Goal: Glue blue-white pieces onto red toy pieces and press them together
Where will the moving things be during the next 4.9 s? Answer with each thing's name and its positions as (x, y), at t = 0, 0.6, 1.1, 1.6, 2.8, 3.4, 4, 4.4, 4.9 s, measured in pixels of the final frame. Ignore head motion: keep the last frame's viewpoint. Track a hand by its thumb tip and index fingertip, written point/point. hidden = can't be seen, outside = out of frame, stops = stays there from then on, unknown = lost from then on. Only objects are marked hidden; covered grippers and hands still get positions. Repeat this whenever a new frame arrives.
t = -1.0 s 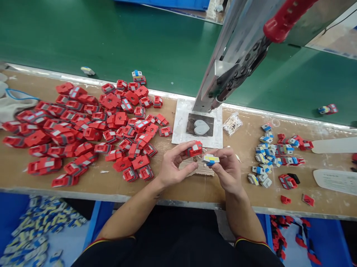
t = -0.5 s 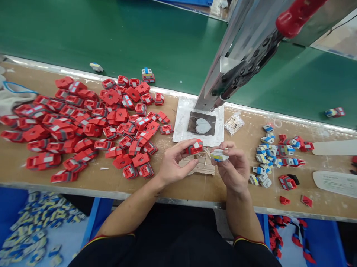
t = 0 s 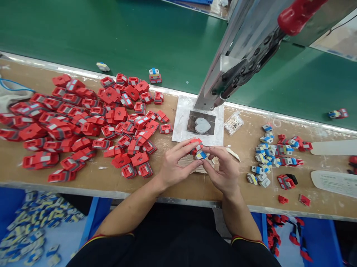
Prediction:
red toy piece: (195, 146) (194, 158) (206, 158) (207, 165) (201, 154) (206, 112) stops
blue-white piece with yellow stripe: (201, 154) (200, 167) (208, 170) (207, 179) (204, 167) hidden hidden hidden hidden
red-handled press lever: (300, 12) (300, 12) (300, 12) (300, 12) (300, 12) hidden (256, 129) (230, 126) (230, 126)
left hand: (201, 162)/(202, 143) (201, 176)/(194, 148) (204, 180)/(202, 148) (206, 188)/(208, 158) (200, 164)/(195, 147) (205, 121)/(206, 109) stops
right hand: (203, 159)/(205, 149) (199, 169)/(197, 151) (208, 181)/(213, 155) (204, 189)/(204, 159) (202, 170)/(212, 146) unknown

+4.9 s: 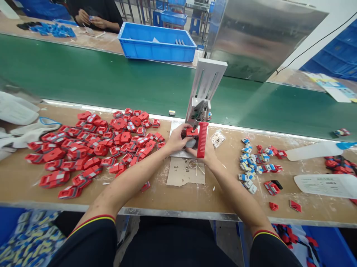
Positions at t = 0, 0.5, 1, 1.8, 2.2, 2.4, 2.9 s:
red toy piece: (192, 133) (192, 132) (192, 132) (187, 133) stops
small white-blue piece: (172, 113) (172, 113) (172, 113) (193, 116) (197, 116) (199, 116) (237, 157)
right hand: (184, 146)/(190, 137) (189, 148)/(192, 130) (195, 143)/(197, 128) (193, 142)/(190, 136) (198, 109)/(199, 106) (193, 111)/(194, 107) (235, 153)/(235, 151)

